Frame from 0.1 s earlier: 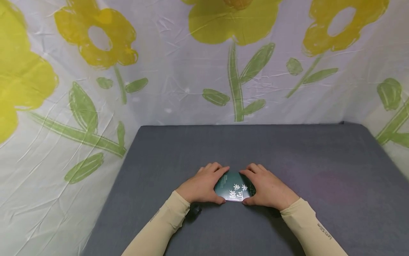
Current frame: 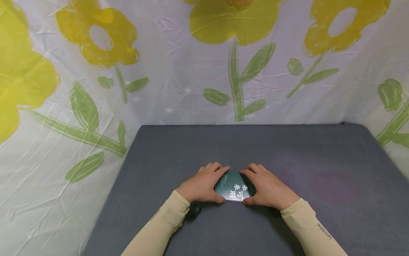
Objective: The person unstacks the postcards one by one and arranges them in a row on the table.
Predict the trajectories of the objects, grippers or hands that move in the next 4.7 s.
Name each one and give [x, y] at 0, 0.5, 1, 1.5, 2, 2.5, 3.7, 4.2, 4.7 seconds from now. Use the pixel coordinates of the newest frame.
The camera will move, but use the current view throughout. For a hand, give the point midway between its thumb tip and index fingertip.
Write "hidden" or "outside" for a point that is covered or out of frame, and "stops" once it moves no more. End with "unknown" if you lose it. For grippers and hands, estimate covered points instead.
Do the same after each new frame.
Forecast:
green postcard with large white calligraphy: [234, 186] [230, 181] [195, 166] [172, 157] [169, 158] [173, 158] stops
left hand: [224, 183] [219, 179] [186, 164] [164, 155] [162, 156] [180, 163] [221, 185] [220, 186] [216, 180]
right hand: [238, 187] [233, 182] [200, 168] [177, 158] [174, 158] [202, 155] [234, 188] [234, 191] [230, 184]

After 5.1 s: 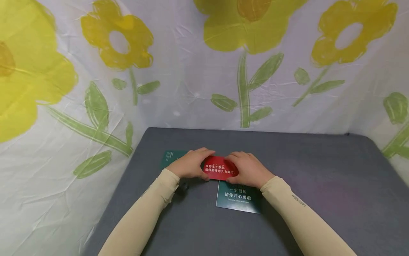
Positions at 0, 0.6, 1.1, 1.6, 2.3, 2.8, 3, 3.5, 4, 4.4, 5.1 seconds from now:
teal postcard with two horizontal text lines: [240, 196] [240, 196] [240, 196] [240, 196] [237, 197] [237, 195] [237, 196] [246, 181] [253, 165] stops

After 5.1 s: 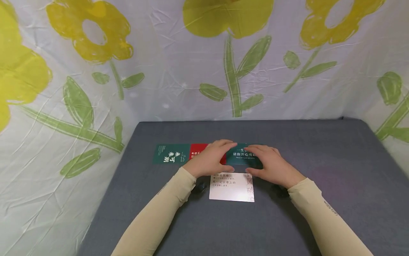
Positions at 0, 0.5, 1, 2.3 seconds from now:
left hand: [231, 158] [218, 182] [217, 184] [224, 178]
right hand: [242, 160] [230, 186] [232, 188] [238, 181]

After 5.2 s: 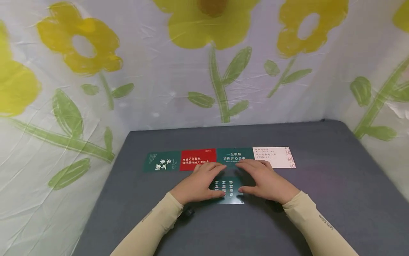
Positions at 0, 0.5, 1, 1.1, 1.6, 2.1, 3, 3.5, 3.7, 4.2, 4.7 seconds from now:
teal postcard with three text columns: [223, 190] [223, 190] [221, 190] [221, 190] [221, 191] [221, 190] [222, 189] [222, 189] [222, 189] [244, 178] [293, 157]
left hand: [222, 179] [213, 185] [210, 188] [210, 189] [210, 189] [210, 189] [210, 187] [210, 187] [211, 187] [234, 177] [282, 155]
right hand: [234, 177] [225, 188] [223, 192] [224, 192] [225, 191] [224, 191] [225, 190] [225, 190] [225, 190] [249, 179] [295, 155]

